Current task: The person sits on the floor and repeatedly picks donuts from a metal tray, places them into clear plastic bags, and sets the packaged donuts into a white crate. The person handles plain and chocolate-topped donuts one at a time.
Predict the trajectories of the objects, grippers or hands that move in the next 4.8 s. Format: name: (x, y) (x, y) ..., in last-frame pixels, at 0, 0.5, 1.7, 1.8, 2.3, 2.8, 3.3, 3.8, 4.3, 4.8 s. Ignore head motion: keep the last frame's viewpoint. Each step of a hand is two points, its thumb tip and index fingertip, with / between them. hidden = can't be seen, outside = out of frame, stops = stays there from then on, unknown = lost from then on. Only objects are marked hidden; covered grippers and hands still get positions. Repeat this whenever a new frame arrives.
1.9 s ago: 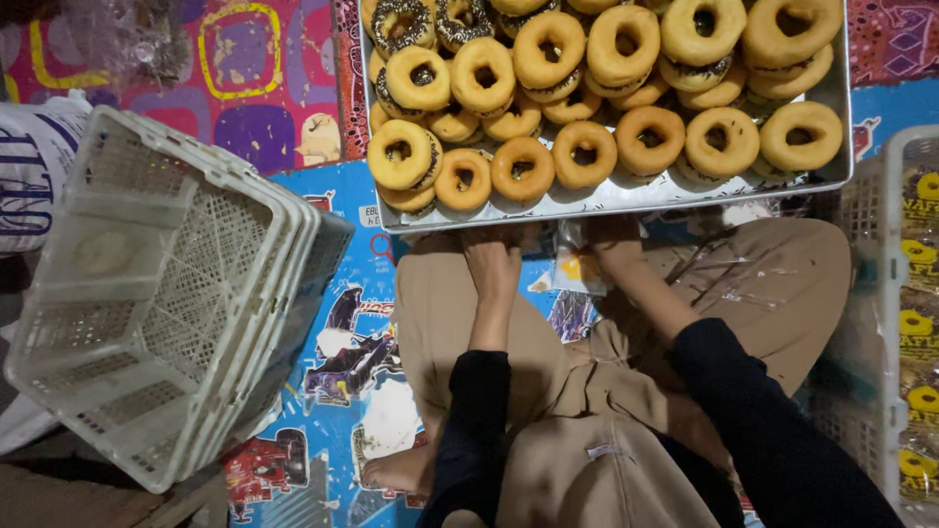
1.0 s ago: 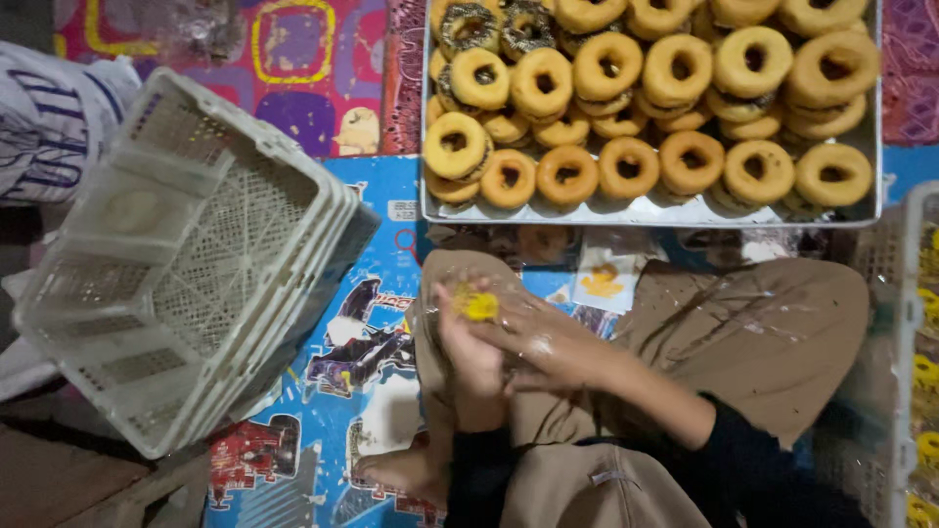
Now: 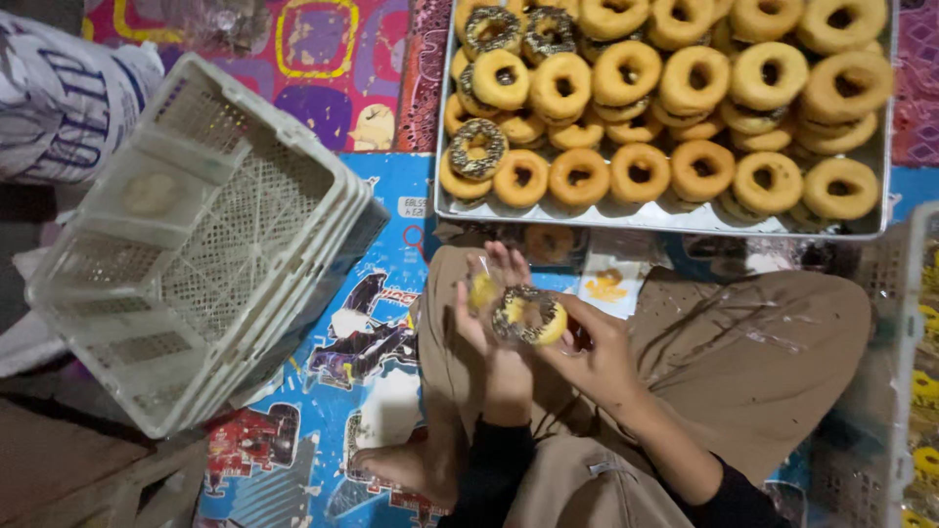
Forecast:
chocolate sprinkle donut: (531, 315) (532, 270) (576, 359) (550, 331) (571, 368) (506, 296) (543, 259) (552, 243) (561, 244) (561, 244)
clear bag with yellow logo: (491, 293) (541, 275) (581, 355) (555, 328) (570, 368) (507, 299) (544, 260) (552, 243) (561, 244) (561, 244)
clear bag with yellow logo: hidden hidden hidden hidden hidden hidden hidden (604, 284) (649, 283) (509, 307)
left hand: (458, 281)/(475, 250) (546, 286)/(563, 240) (562, 352)/(564, 347) (529, 328)/(537, 304) (520, 327)/(525, 320) (483, 313)/(482, 315) (513, 269)/(507, 272) (553, 253)/(542, 251) (635, 348)/(624, 296) (496, 314)/(508, 301)
right hand: (533, 341)/(546, 288) (576, 320)/(595, 315) (669, 321)/(675, 303) (711, 323)/(720, 304) (566, 352)/(561, 333) (540, 314)/(536, 322) (649, 282)/(658, 277) (615, 256)/(616, 244) (613, 325)/(619, 288) (543, 309)/(555, 294)

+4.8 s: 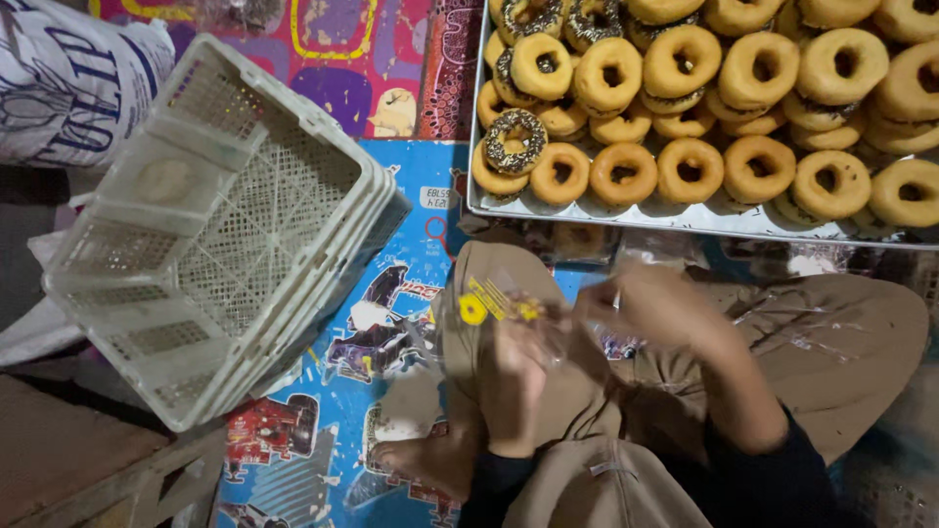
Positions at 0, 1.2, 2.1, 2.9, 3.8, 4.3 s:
chocolate sprinkle donut: (515, 142) (558, 288) (665, 435) (627, 355) (527, 352) (668, 329)
clear bag with yellow logo: (528, 314) (561, 288) (666, 429) (630, 355) (526, 357) (668, 329)
clear bag with yellow logo: (478, 305) (449, 275) stops
left hand: (513, 319)/(526, 305) (528, 280)/(555, 241) (616, 395)/(609, 396) (580, 365)/(525, 313) (494, 357)/(495, 365) (585, 272)/(569, 248)
right hand: (566, 320)/(578, 303) (610, 343)/(627, 315) (664, 413)/(639, 373) (594, 365)/(602, 305) (567, 347)/(569, 335) (653, 334)/(659, 311)

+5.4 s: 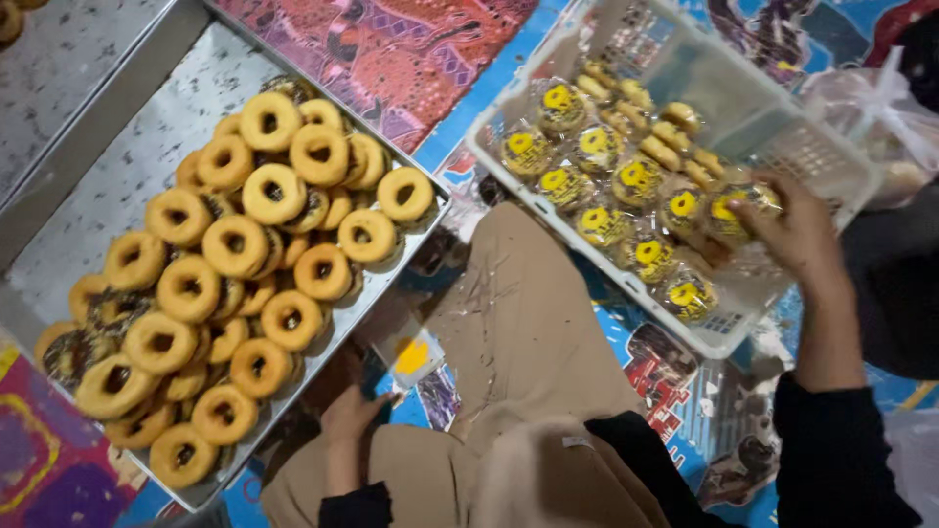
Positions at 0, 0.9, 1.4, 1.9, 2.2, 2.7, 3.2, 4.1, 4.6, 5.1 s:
chocolate sprinkle donut: (741, 210) (725, 254) hidden hidden hidden hidden hidden hidden hidden hidden
chocolate sprinkle donut: (405, 195) (405, 195) (405, 195) (405, 195) (405, 195) (405, 195) (405, 195) (405, 195) (372, 202) (333, 429)
clear bag with yellow logo: (741, 210) (725, 254) hidden hidden hidden hidden hidden hidden hidden hidden
clear bag with yellow logo: (254, 526) (254, 526) (254, 526) (254, 526) outside (387, 490) (316, 441) (340, 313) (278, 443) (259, 440)
left hand: (395, 394)/(361, 385) (449, 408)/(462, 335) (388, 433)/(373, 427) (232, 524)/outside outside outside (290, 469)/(292, 448) (306, 461)/(266, 439) (241, 469)/(253, 451) (223, 469)/(226, 427)
right hand: (723, 214)/(739, 187) (480, 429)/(443, 377) (546, 214)/(556, 167) (459, 311)/(458, 267) (406, 411)/(390, 370) (361, 481)/(351, 472) (346, 446)/(316, 438) (329, 417)/(285, 364) (373, 232)/(386, 198) (338, 465)/(307, 415)

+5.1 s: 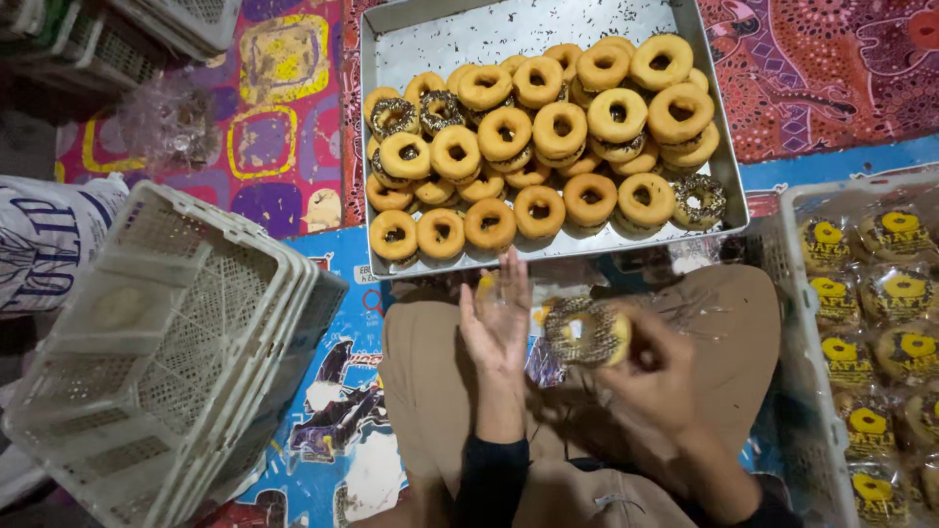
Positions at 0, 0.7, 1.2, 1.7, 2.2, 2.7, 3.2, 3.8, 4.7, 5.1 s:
chocolate sprinkle donut: (587, 333) (562, 395) (567, 435) (480, 340) (501, 405) (461, 411) (466, 392) (454, 360) (500, 296) (500, 296)
clear bag with yellow logo: (490, 289) (554, 388) (563, 427) (483, 345) (502, 403) (461, 409) (466, 388) (454, 365) (500, 296) (500, 296)
clear bag with yellow logo: hidden hidden hidden hidden hidden hidden hidden hidden (616, 322) (514, 313)
left hand: (462, 284)/(487, 260) (524, 345)/(539, 329) (546, 404)/(551, 396) (446, 355)/(440, 321) (465, 357)/(481, 362) (434, 389)/(440, 385) (433, 343)/(429, 345) (433, 365)/(430, 376) (587, 355)/(578, 321) (482, 305)/(497, 302)
right hand: (593, 362)/(610, 308) (551, 399)/(523, 360) (565, 427)/(537, 377) (607, 331)/(590, 281) (503, 360)/(496, 348) (466, 387)/(470, 360) (465, 341)/(465, 341) (511, 347)/(507, 360) (575, 346)/(596, 294) (629, 227)/(676, 212)

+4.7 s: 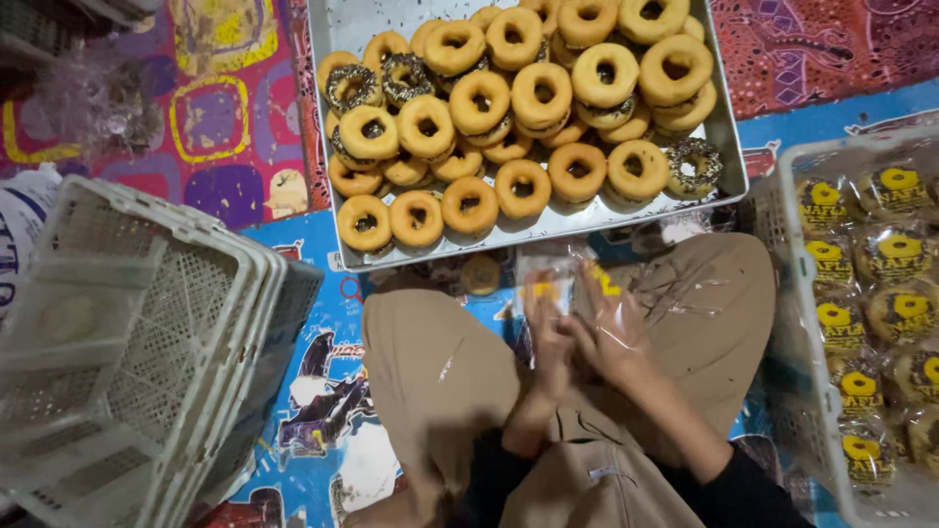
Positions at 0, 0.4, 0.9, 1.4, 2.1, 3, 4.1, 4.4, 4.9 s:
chocolate sprinkle donut: (637, 169) (637, 161) (534, 320) (544, 338) (562, 417) (466, 349) (474, 386) (496, 386) (511, 413)
clear bag with yellow logo: (605, 293) (499, 289) (513, 304) (534, 329) (558, 407) (470, 351) (475, 383) (497, 380) (508, 408)
left hand: (576, 333)/(565, 297) (464, 282)/(480, 277) (480, 295)/(499, 262) (496, 316)/(497, 284) (527, 359)/(540, 362) (453, 361)/(434, 336) (451, 385)/(451, 360) (484, 404)/(489, 395) (486, 420)/(484, 415)
right hand: (563, 321)/(583, 265) (614, 188)/(664, 168) (544, 338)/(557, 287) (537, 374)/(523, 354) (542, 390)/(540, 369) (601, 312)/(592, 254) (489, 354)/(485, 352) (497, 351)/(497, 345) (503, 354)/(501, 349)

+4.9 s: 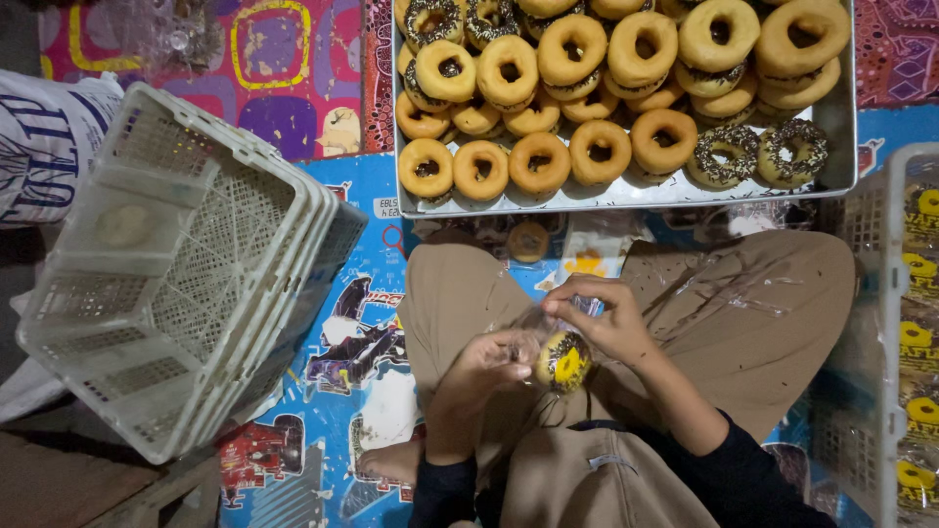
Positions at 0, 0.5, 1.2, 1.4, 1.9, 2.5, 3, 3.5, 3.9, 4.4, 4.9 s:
chocolate sprinkle donut: (563, 361) (554, 355) (485, 288) (487, 302) (527, 233) (534, 230) stops
browned sprinkle donut: (663, 141) (663, 141) (663, 141) (663, 141) (663, 141) (663, 141) (662, 126) (582, 283) (543, 265) (595, 374) (546, 320)
clear bag with yellow logo: (559, 356) (552, 352) (485, 290) (489, 305) (527, 233) (534, 230) stops
clear bag with yellow logo: hidden hidden hidden hidden (579, 258) (614, 271) (532, 271) (551, 270) (547, 268) (591, 365) (546, 317)
left hand: (526, 369)/(525, 364) (514, 359)/(516, 362) (457, 312)/(459, 313) (460, 312)/(457, 320) (518, 244)/(509, 246) (580, 270)/(585, 251) (502, 259)/(515, 253) (518, 255)/(550, 229) (519, 254)/(536, 231) (582, 331)/(591, 334) (524, 302)/(540, 310)
right hand: (551, 309)/(549, 304) (540, 322)/(540, 323) (514, 303)/(514, 314) (541, 306)/(541, 316) (586, 228)/(587, 202) (591, 320)/(604, 289) (635, 119)/(702, 104) (597, 317)/(611, 263) (577, 326)/(559, 307) (597, 321)/(599, 307) (725, 249)/(735, 266)

